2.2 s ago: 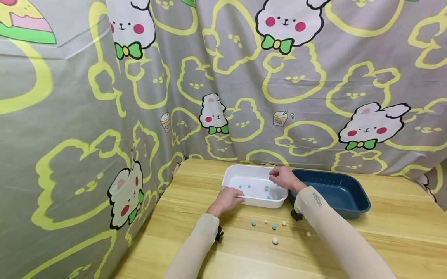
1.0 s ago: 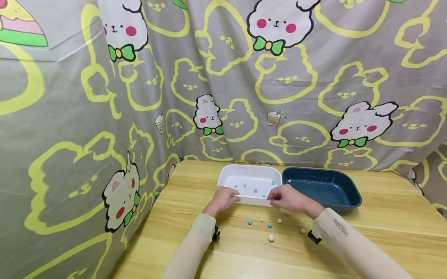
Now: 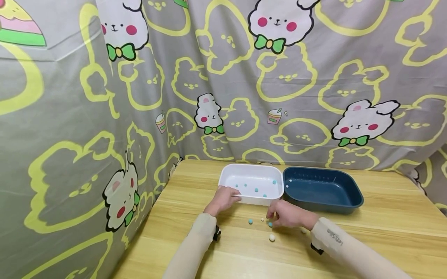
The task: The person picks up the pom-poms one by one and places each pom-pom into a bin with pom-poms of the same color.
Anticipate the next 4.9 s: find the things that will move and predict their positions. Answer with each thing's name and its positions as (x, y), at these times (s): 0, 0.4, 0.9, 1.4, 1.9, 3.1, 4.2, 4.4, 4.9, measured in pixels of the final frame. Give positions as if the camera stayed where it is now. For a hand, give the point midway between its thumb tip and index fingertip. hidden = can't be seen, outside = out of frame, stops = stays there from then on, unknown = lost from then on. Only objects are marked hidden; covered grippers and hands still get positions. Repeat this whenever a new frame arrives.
light blue pom-pom: (270, 225) (270, 224) (270, 224) (270, 222) (271, 219) (274, 204) (273, 191) (272, 189) (270, 186)
right hand: (271, 225) (271, 227) (270, 227) (271, 226) (271, 223) (273, 208) (272, 194) (271, 192) (268, 189)

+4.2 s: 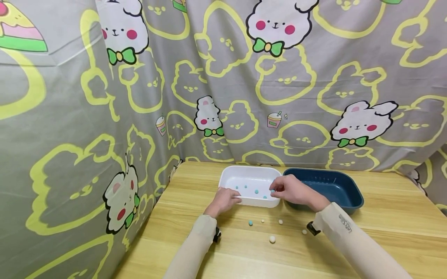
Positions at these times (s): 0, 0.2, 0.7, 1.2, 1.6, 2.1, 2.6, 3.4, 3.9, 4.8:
light blue pom-pom: (272, 192) (271, 191) (269, 187) (267, 184) (268, 184) (268, 183) (267, 182) (270, 190) stops
right hand: (271, 195) (270, 193) (268, 190) (267, 187) (268, 186) (268, 184) (266, 182) (267, 179) (266, 178) (264, 194)

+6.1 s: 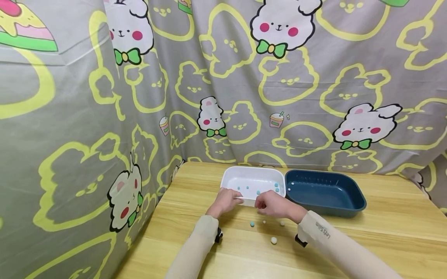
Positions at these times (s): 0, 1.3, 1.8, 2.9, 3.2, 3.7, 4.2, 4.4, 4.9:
light blue pom-pom: (252, 224) (252, 224) (252, 224) (253, 224) (253, 224) (255, 222) (256, 218) (258, 216) (259, 210)
right hand: (257, 212) (253, 221) (250, 225) (252, 229) (253, 228) (255, 225) (256, 221) (256, 219) (258, 213)

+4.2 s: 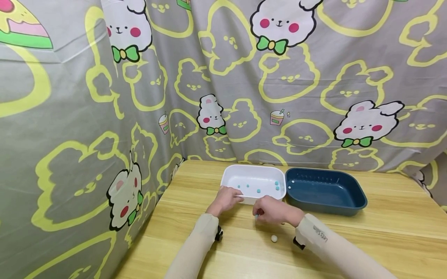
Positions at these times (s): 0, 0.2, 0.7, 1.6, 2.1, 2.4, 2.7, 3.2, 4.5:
light blue pom-pom: (256, 217) (258, 215) (259, 209) (265, 196) (266, 190) (267, 187) stops
right hand: (256, 220) (256, 218) (258, 212) (264, 198) (266, 192) (266, 190) (269, 188) (269, 184) (282, 184)

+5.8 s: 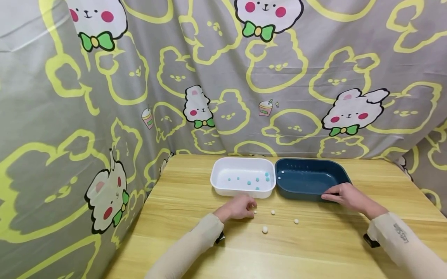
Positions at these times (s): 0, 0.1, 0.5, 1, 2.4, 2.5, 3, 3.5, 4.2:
small white pom-pom: (255, 212) (255, 212) (255, 212) (255, 212) (273, 191) (274, 189) (278, 183) (285, 180) (294, 178)
left hand: (256, 215) (256, 214) (256, 215) (255, 216) (271, 195) (272, 193) (279, 185) (287, 181) (297, 180)

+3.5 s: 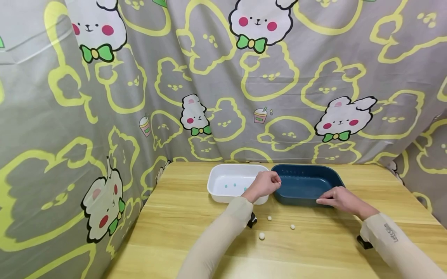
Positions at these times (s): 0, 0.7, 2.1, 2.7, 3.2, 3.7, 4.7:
large white pom-pom: (262, 236) (262, 236) (262, 236) (262, 236) (262, 236) (262, 237) (269, 230)
left hand: (282, 185) (291, 185) (291, 185) (272, 225) (265, 243) (265, 244) (272, 236)

